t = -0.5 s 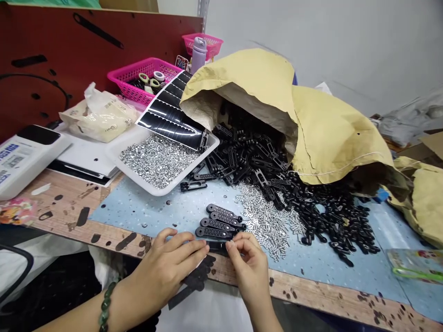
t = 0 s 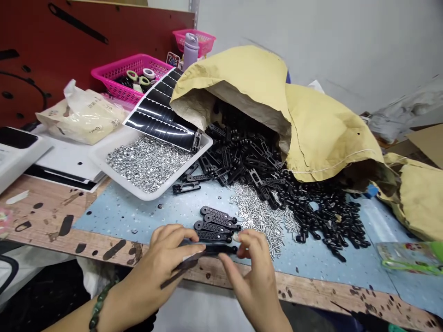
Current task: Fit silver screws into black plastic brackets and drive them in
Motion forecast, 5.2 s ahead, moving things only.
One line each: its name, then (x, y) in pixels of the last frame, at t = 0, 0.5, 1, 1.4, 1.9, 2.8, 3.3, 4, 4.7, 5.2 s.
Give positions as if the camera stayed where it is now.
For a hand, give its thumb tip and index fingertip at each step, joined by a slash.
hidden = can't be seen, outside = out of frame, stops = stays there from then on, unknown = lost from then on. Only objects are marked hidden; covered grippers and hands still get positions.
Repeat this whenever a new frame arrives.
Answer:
black plastic bracket: (214, 237) (206, 234) (208, 232) (206, 229) (216, 233) stops
black adhesive strips: (180, 270) (174, 273) (183, 265) (161, 233) (187, 256) (191, 249) (194, 245) (196, 243) (197, 242) (195, 225)
left hand: (191, 257)/(212, 246) (171, 249)/(196, 238) (179, 246)/(202, 234) (177, 226)/(191, 204) (181, 241)/(207, 228) (195, 230)/(216, 214) (195, 233)/(214, 220) (199, 236)/(218, 218) (200, 230)/(219, 217) (200, 220)/(221, 210)
right hand: (223, 249)/(229, 237) (217, 231)/(213, 235) (219, 231)/(221, 226) (216, 233)/(211, 226) (221, 223)/(216, 225) (216, 229)/(215, 212) (227, 218)/(224, 219) (228, 216)/(225, 217) (228, 219)/(229, 217) (228, 216)/(231, 205)

